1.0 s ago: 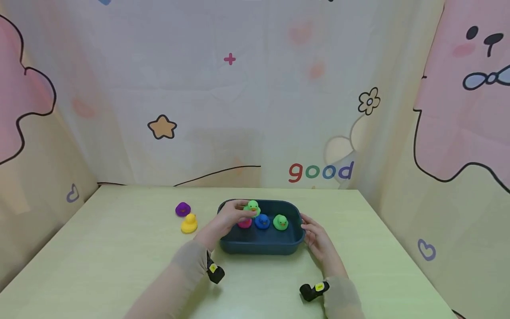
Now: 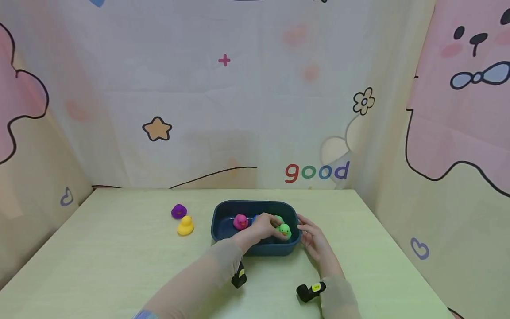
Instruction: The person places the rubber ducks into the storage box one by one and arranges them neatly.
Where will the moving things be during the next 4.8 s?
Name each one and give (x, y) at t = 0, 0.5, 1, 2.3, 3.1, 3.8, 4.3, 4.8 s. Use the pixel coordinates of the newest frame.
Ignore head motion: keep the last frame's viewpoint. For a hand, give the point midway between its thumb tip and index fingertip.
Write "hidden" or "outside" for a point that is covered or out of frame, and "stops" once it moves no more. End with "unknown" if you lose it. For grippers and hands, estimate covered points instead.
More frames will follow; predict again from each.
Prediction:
left hand: (287, 226) (285, 232) (280, 231) (205, 206) (195, 218) (198, 218) (201, 220) (203, 220)

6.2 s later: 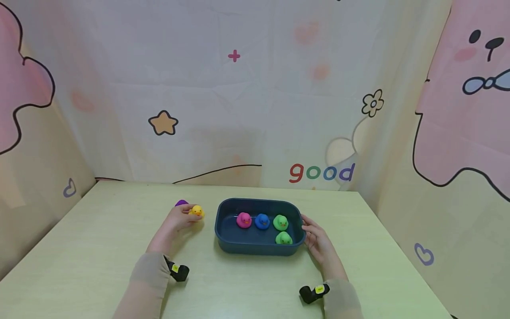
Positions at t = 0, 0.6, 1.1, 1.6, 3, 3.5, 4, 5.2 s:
yellow rubber duck: (196, 213) (199, 211) (208, 203) (237, 200) (266, 236) stops
left hand: (206, 209) (208, 209) (216, 200) (243, 198) (269, 231) (267, 232) (256, 216) (191, 193)

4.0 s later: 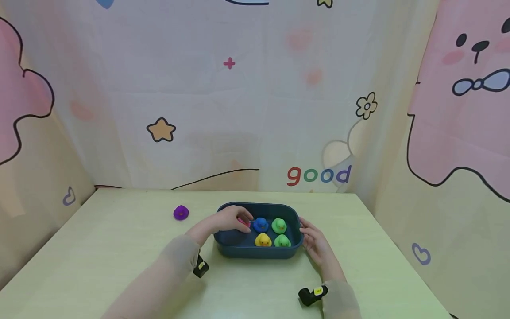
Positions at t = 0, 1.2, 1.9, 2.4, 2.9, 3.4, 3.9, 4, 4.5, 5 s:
purple rubber duck: (181, 213) (181, 213) (181, 212) (182, 211) (179, 207) (187, 203) (206, 199) (210, 199) (227, 204) (239, 217)
left hand: (254, 219) (189, 198) (191, 207) (193, 208) (191, 203) (197, 200) (215, 196) (219, 196) (234, 201) (246, 214)

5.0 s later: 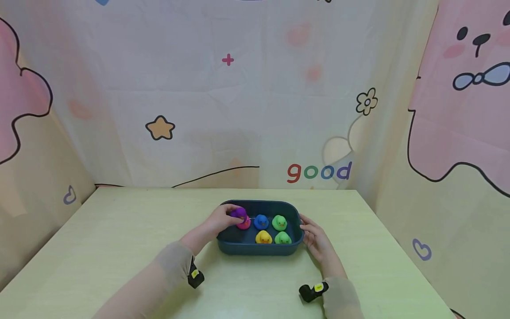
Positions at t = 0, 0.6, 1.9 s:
purple rubber duck: (239, 214) (246, 227) (247, 237)
left hand: (246, 212) (252, 227) (248, 224)

